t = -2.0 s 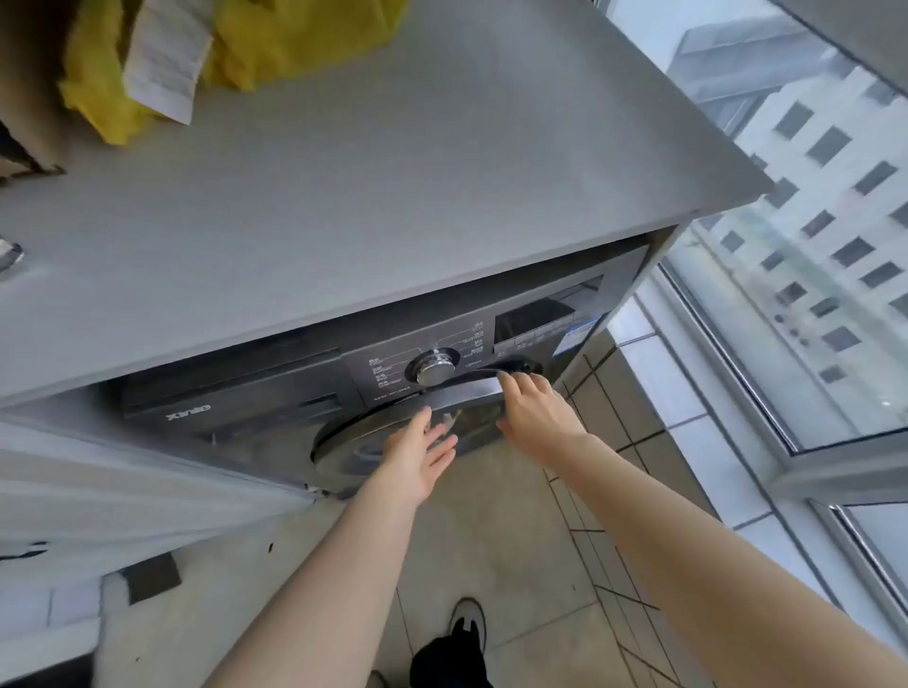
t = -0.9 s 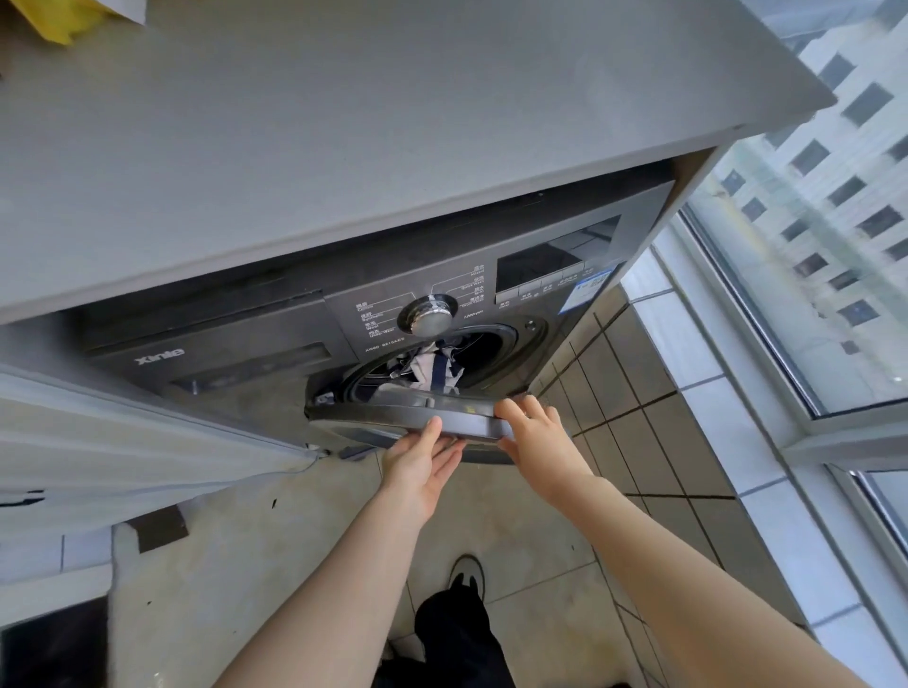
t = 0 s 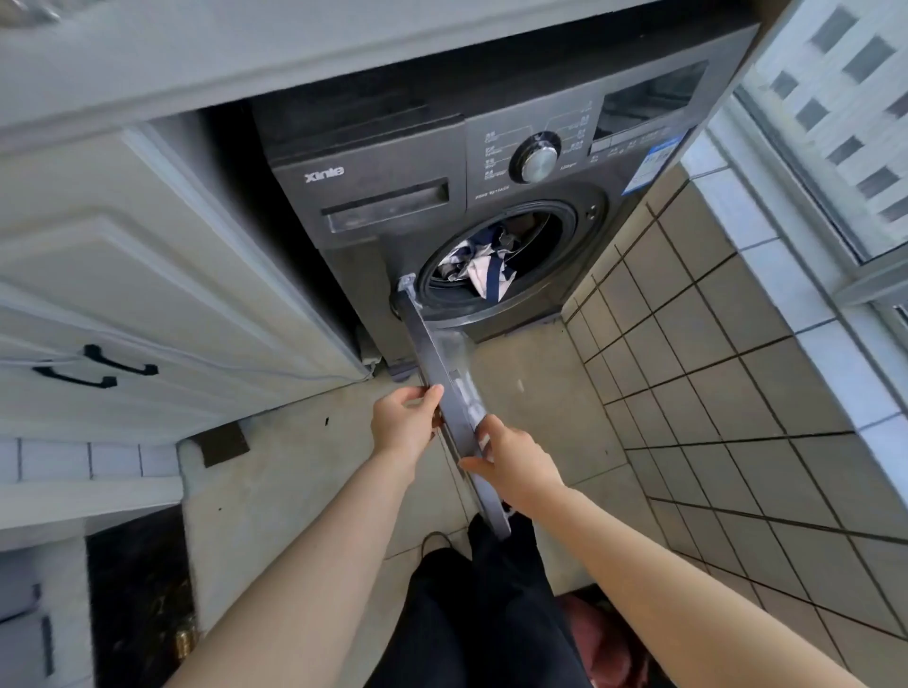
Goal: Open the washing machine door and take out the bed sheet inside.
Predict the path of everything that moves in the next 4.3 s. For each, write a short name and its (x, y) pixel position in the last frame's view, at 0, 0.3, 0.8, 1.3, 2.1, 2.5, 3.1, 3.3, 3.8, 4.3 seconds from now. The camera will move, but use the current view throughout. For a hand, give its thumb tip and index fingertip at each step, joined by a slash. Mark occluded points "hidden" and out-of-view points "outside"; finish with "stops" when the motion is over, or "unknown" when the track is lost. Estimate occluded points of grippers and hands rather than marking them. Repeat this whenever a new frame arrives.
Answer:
round washing machine door: (453, 407) (421, 425) (395, 422) (384, 415) (336, 408) stops
pink bed sheet with navy trim: (484, 270) (484, 270) (484, 270) (484, 270) (484, 270) (464, 248) (470, 251) (488, 265) (497, 287) (498, 299)
left hand: (438, 385)/(436, 393) (396, 398)/(394, 406) (360, 418)/(351, 399) (444, 366)/(449, 332) (483, 295)/(475, 259) (478, 286)/(472, 257) (476, 283)/(481, 279) (479, 288)/(479, 288) (500, 305)/(496, 323) (505, 341)/(492, 324)
right hand: (460, 460)/(483, 439) (397, 476)/(451, 411) (372, 473)/(412, 413) (511, 387)/(528, 358) (528, 283)/(517, 254) (503, 269)/(486, 232) (509, 272)/(498, 261) (522, 295)/(513, 284) (536, 343)/(538, 350) (565, 334)/(554, 316)

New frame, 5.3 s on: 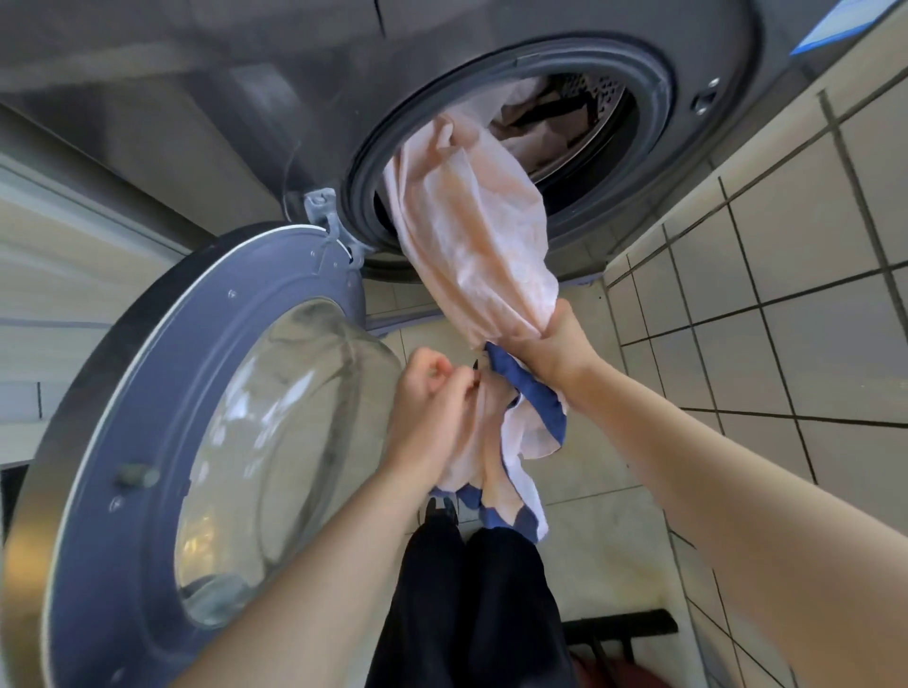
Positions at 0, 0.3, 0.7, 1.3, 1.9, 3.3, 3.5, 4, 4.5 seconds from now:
pink bed sheet with navy trim: (482, 291) (470, 277) (482, 294) (384, 338) (413, 315) (447, 362) (438, 375) (391, 367) (395, 380)
left hand: (473, 370)/(452, 374) (525, 299)/(477, 303) (537, 341)/(507, 339) (482, 382)/(462, 361) (476, 423)/(428, 352) (433, 561)/(434, 448) (438, 503)/(429, 434) (485, 432)/(396, 357) (485, 447)/(430, 394)
right hand: (492, 329)/(529, 307) (473, 366)/(518, 322) (468, 423)/(485, 385) (498, 317)/(403, 282) (495, 282)/(446, 287) (509, 308)/(482, 286) (496, 313)/(463, 291) (501, 431)/(477, 402) (487, 456)/(447, 407)

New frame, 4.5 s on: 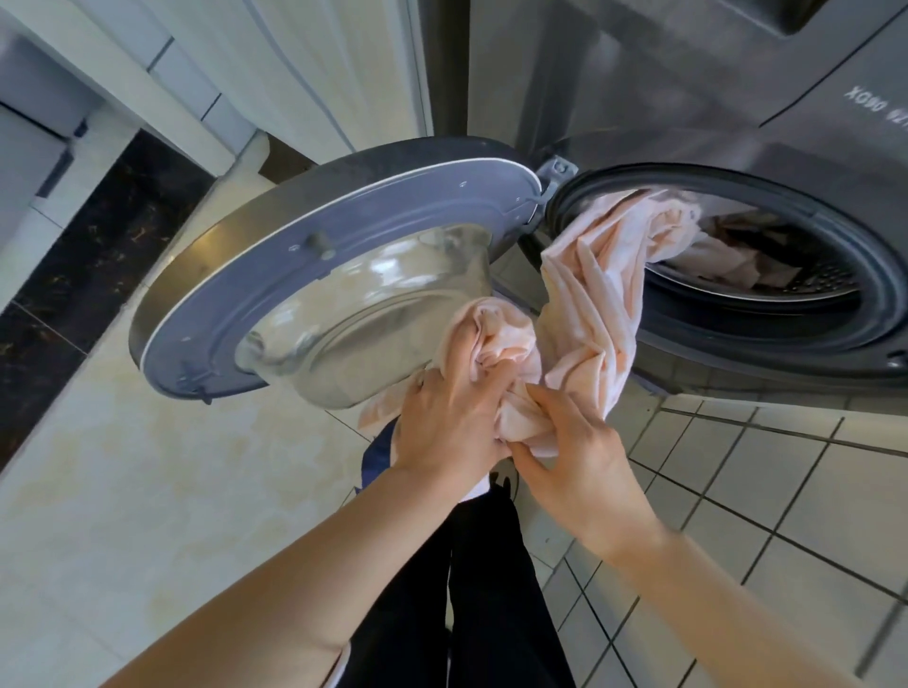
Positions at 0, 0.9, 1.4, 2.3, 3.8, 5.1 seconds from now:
pink bed sheet with navy trim: (553, 355) (513, 371) (543, 390) (525, 381) (503, 380) (459, 382)
left hand: (509, 436)/(508, 369) (464, 435)/(459, 376) (460, 436)/(444, 391) (487, 409)/(449, 349) (449, 413)/(438, 375) (364, 390)/(348, 338)
right hand: (512, 444)/(518, 389) (558, 385)/(507, 336) (615, 365)/(604, 339) (535, 446)/(530, 394) (560, 399)/(496, 319) (562, 380)/(528, 360)

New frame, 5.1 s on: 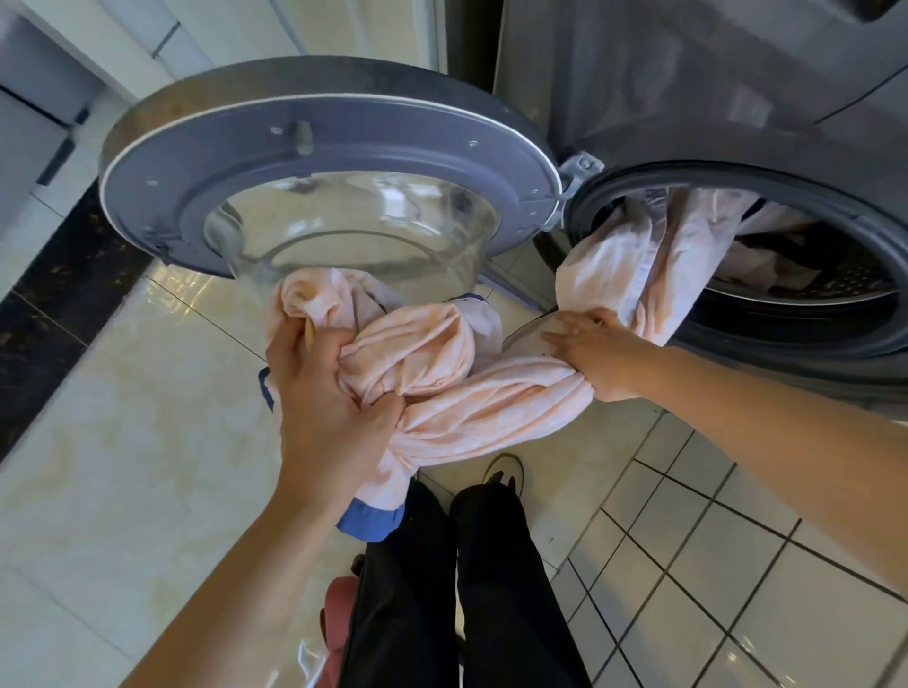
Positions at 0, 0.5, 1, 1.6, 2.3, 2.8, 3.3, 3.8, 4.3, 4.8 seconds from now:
pink bed sheet with navy trim: (475, 383) (473, 389) (469, 394) (491, 378) (479, 387) (488, 389) (495, 383) (491, 379) (501, 372) (501, 370)
left hand: (382, 391)/(366, 338) (388, 391)/(377, 338) (377, 392)/(363, 333) (405, 389)/(383, 339) (412, 385)/(403, 349) (426, 393)/(435, 338) (409, 405)/(440, 410) (511, 422)/(485, 364) (505, 417)/(481, 362) (437, 420)/(452, 407)
right hand: (577, 382)/(542, 360) (580, 402)/(554, 378) (575, 397)/(582, 392) (570, 390)/(563, 329) (537, 403)/(496, 342) (547, 394)/(514, 336) (557, 385)/(520, 318) (567, 416)/(496, 367) (512, 426)/(513, 353) (545, 417)/(519, 316)

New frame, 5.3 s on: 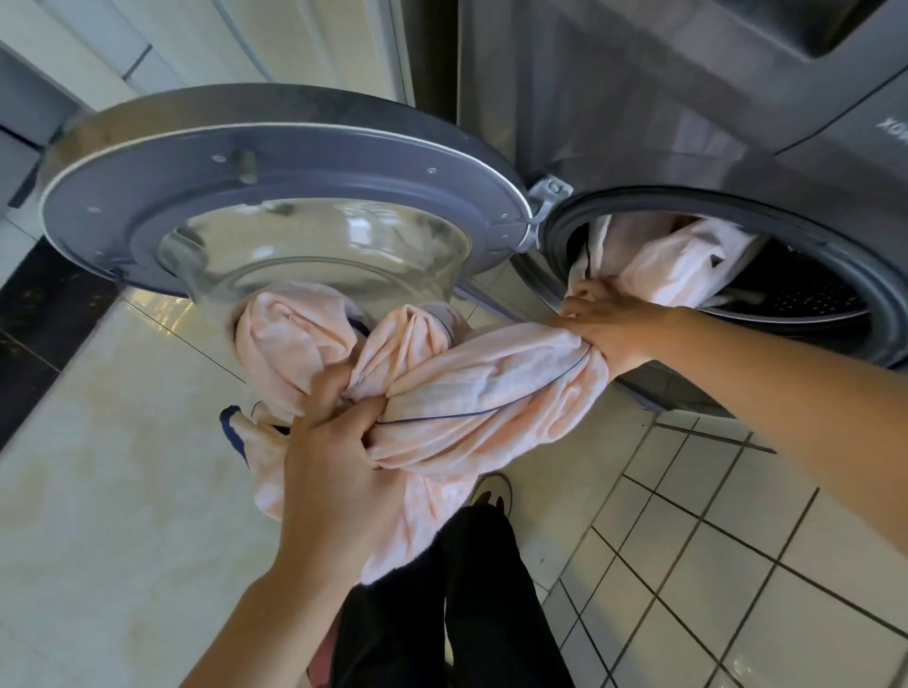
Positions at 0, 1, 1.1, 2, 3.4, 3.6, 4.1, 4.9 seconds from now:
pink bed sheet with navy trim: (468, 390) (457, 417) (446, 431) (356, 632) (257, 627) (119, 614) outside hidden
left hand: (387, 442)/(399, 428) (317, 490)/(318, 446) (275, 518)/(283, 465) outside/(283, 622) unknown
right hand: (583, 394)/(540, 328) (626, 389)/(620, 334) (636, 406)/(620, 340) (624, 623)/(515, 458) outside/(532, 385) (561, 600)/(443, 331) (483, 494)/(467, 404) unknown

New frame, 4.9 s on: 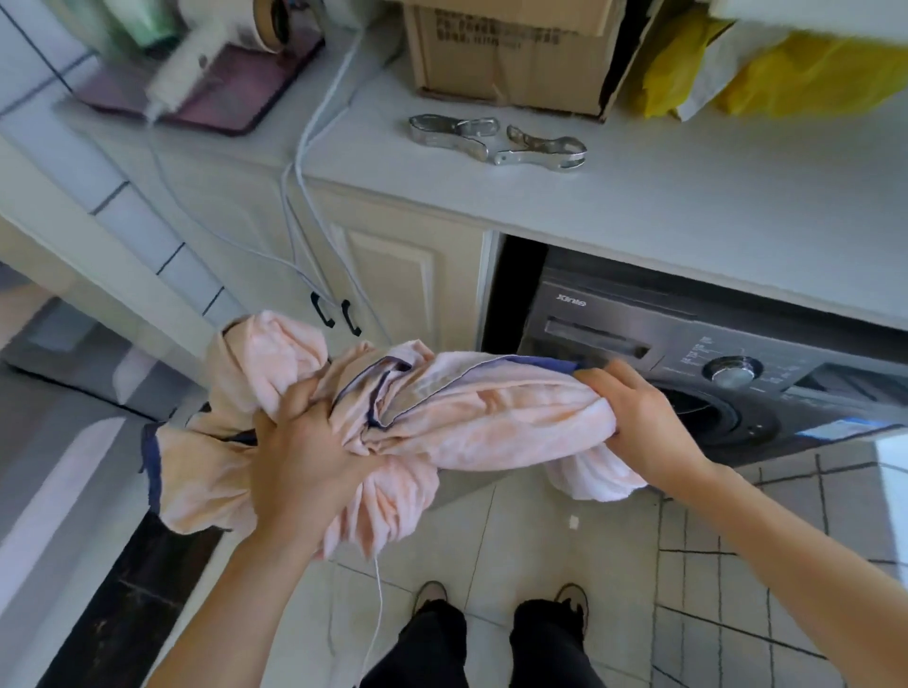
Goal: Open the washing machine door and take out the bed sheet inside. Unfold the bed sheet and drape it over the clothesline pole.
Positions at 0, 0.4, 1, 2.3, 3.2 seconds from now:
pink bed sheet with navy trim: (418, 418) (420, 407) (436, 442) outside hidden
left hand: (385, 454)/(349, 399) (377, 448)/(340, 387) (370, 455)/(338, 368) (777, 165)/(609, 154) unknown
right hand: (583, 421)/(566, 384) (615, 409)/(580, 363) (643, 457)/(584, 381) unknown

